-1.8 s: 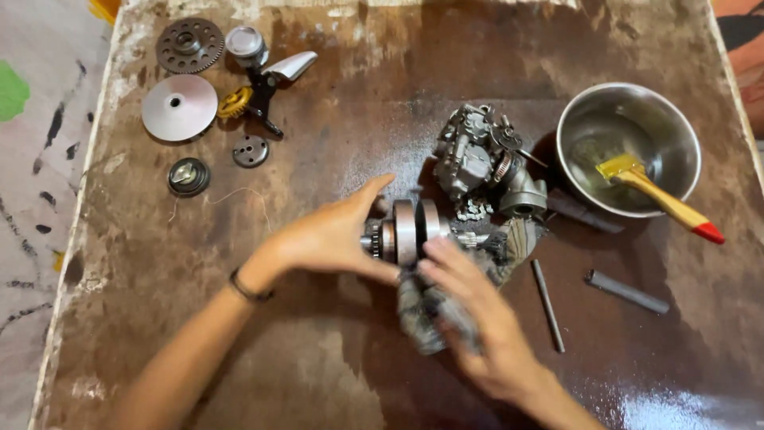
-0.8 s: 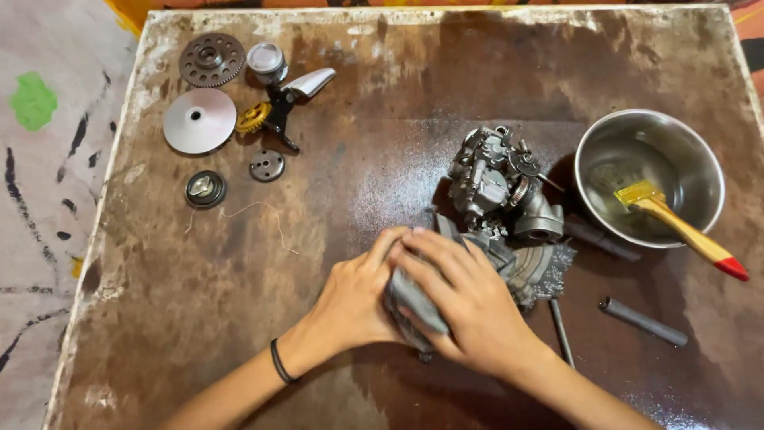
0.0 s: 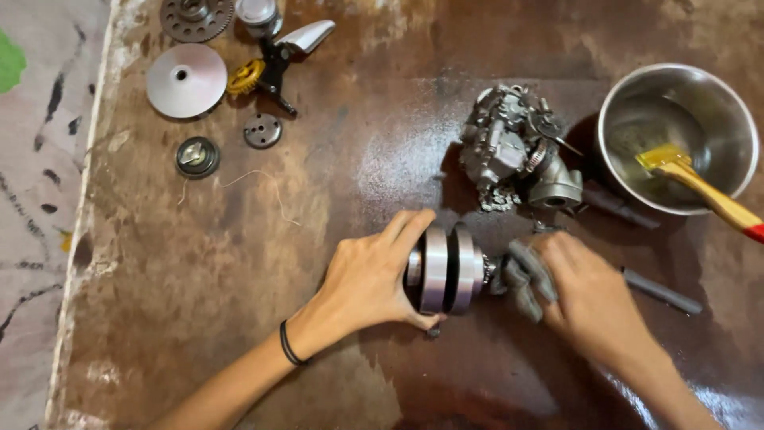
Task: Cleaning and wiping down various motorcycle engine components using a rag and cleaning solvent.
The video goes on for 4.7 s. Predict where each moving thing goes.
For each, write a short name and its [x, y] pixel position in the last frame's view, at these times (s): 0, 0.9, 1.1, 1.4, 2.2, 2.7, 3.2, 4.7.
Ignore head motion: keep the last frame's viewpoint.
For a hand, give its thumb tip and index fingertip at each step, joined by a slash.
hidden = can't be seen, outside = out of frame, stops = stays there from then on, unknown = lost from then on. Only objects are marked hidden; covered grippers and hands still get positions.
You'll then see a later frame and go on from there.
steel crankshaft with connecting rod: [449, 270] [446, 269] [447, 273] [446, 259] [442, 256] [449, 254] [452, 254] [455, 243]
grey rag: [531, 277] [521, 263] [520, 261] [549, 256] [563, 252] [553, 246] [555, 251] [571, 244]
left hand: [436, 329]/[428, 212] [436, 320]/[432, 212] [436, 319]/[427, 215] [439, 315]/[426, 204] [437, 313]/[419, 200] [440, 310]/[429, 199] [441, 313]/[431, 197] [445, 296]/[435, 183]
right hand: [524, 279]/[530, 239] [495, 288]/[493, 258] [503, 292]/[500, 267] [540, 262]/[523, 230] [539, 254]/[524, 229] [523, 260]/[510, 228] [532, 270]/[515, 229] [536, 238]/[536, 224]

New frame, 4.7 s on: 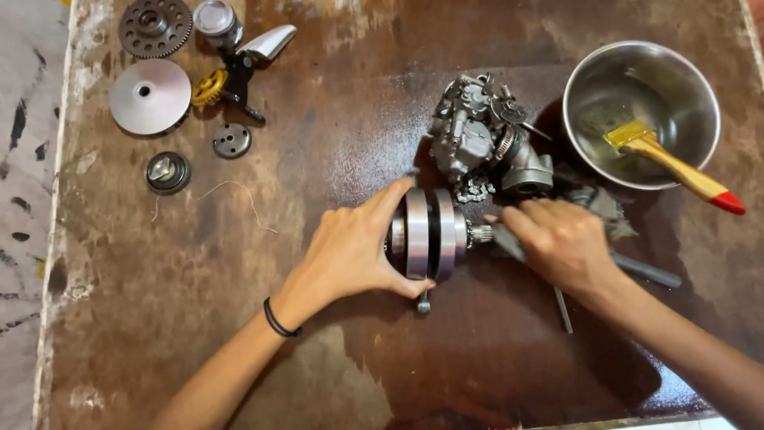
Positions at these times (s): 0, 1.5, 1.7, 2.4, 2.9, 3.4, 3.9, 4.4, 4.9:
right hand: [513, 226]/[511, 213] [525, 242]/[513, 202] [535, 245]/[522, 203] [509, 250]/[498, 208] [534, 246]/[517, 205] [515, 241]/[503, 214] [500, 249]/[488, 212] [527, 252]/[511, 209] [503, 248]/[488, 211]

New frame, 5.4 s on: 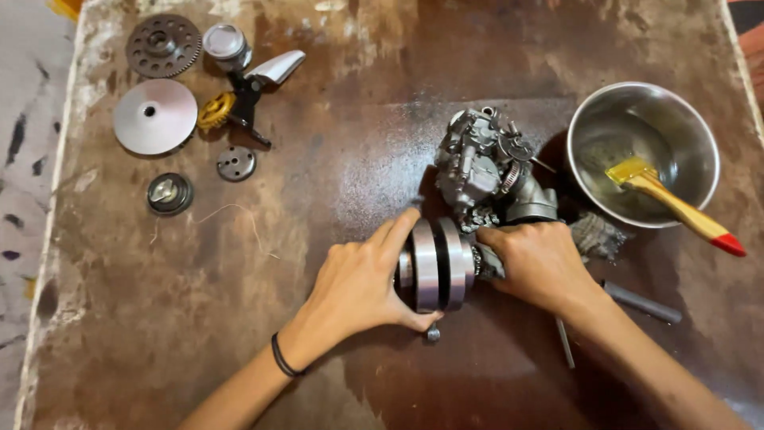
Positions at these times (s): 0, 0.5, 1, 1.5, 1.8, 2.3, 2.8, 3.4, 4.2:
grey rag: [537, 251] [545, 253] [543, 261] [538, 261] [518, 287] [710, 314] [420, 271] [424, 297] [432, 303]
left hand: [433, 322]/[412, 209] [430, 325]/[409, 212] [434, 329]/[419, 212] [426, 324]/[412, 209] [424, 330]/[416, 212] [426, 325]/[413, 209] [406, 312]/[403, 220] [412, 295]/[416, 201] [401, 319]/[409, 219]
right hand: [501, 277]/[487, 240] [525, 274]/[515, 239] [499, 287]/[490, 241] [507, 286]/[489, 243] [470, 282]/[464, 236] [745, 295]/[709, 258] [401, 323]/[392, 257] [428, 323]/[414, 313] [441, 351]/[427, 296]

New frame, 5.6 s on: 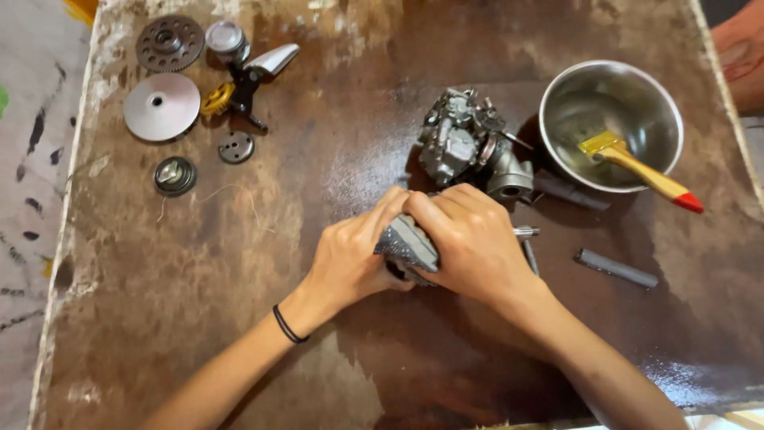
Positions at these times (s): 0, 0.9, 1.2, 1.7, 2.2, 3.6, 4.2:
steel crankshaft with connecting rod: [420, 242] [411, 256] [411, 240] [413, 256] [417, 263] [421, 237] [422, 238]
grey rag: [412, 242] [397, 206] [423, 291] [415, 252] [417, 239] [421, 300] [432, 309]
left hand: [408, 280]/[403, 194] [418, 302]/[392, 227] [385, 266]/[392, 199] [410, 299]/[392, 196] [419, 298]/[398, 202] [378, 262]/[384, 195] [402, 292]/[384, 199]
right hand: [408, 245]/[415, 215] [379, 235]/[398, 171] [454, 335]/[420, 306] [457, 271]/[417, 243] [446, 258]/[396, 211] [436, 311]/[420, 287] [452, 312]/[440, 282]

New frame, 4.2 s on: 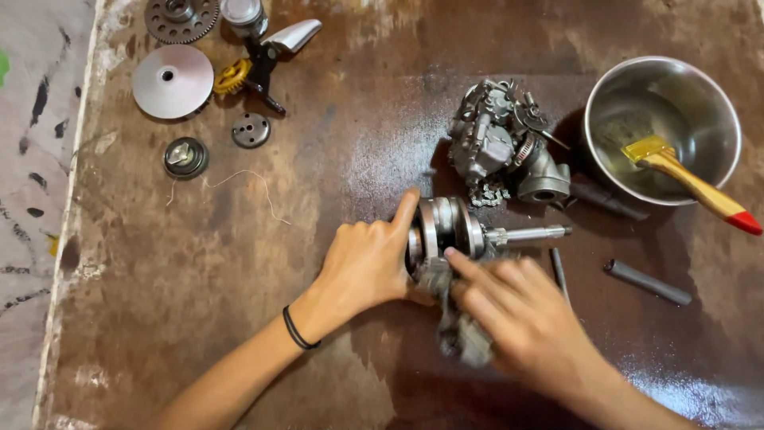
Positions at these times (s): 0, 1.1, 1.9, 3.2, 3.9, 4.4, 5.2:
steel crankshaft with connecting rod: [445, 232] [454, 243] [476, 261] [463, 209] [481, 211] [507, 211] [486, 218]
grey rag: [456, 311] [533, 227] [491, 205] [540, 254] [553, 250] [549, 272] [514, 270]
left hand: [420, 287]/[407, 187] [451, 288]/[444, 198] [498, 262]/[494, 178] [590, 92]/[566, 163] [614, 70]/[589, 157] [627, 77]/[586, 136] [584, 81]/[556, 159]
right hand: [478, 315]/[467, 283] [540, 208]/[515, 198] [473, 158]/[470, 161] [510, 279]/[534, 223] [542, 261]/[555, 223] [548, 301]/[554, 249] [548, 308]/[536, 269]

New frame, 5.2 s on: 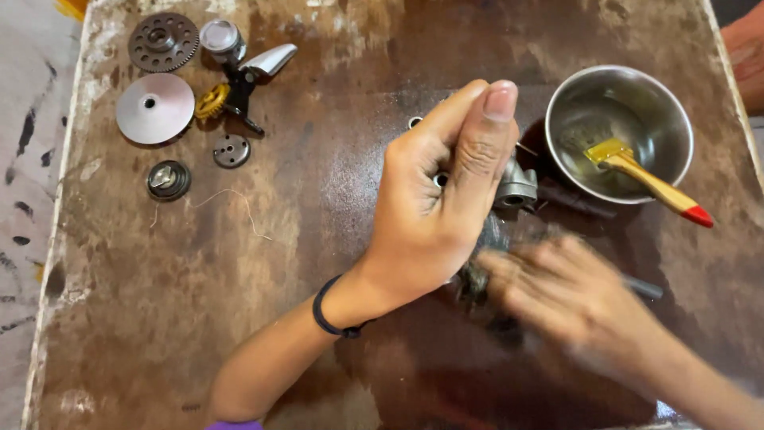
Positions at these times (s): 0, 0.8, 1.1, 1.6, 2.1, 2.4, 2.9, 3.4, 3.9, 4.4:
steel crankshaft with connecting rod: [439, 227] [422, 223] [429, 229] [440, 217] [463, 230] [450, 236] [432, 253] [414, 258] [420, 269] [430, 254]
grey rag: [487, 275] [508, 293] [515, 260] [500, 332] [471, 319] [490, 317] [481, 315] [476, 322] [502, 315] [479, 314]
left hand: [509, 102]/[501, 170] [378, 103]/[408, 165] [515, 124]/[488, 208] [535, 137]/[510, 185] [481, 116]/[451, 219] [498, 150]/[461, 237] [519, 162]/[459, 251] [494, 168]/[435, 251] [513, 234]/[443, 272] [477, 150]/[499, 232]
right hand: [521, 310]/[507, 272] [509, 323]/[509, 267] [495, 274]/[496, 212] [512, 338]/[488, 281] [504, 347]/[463, 282] [516, 347]/[478, 277] [518, 349]/[480, 274] [490, 366]/[464, 284] [494, 329]/[488, 269] [463, 342]/[467, 275]

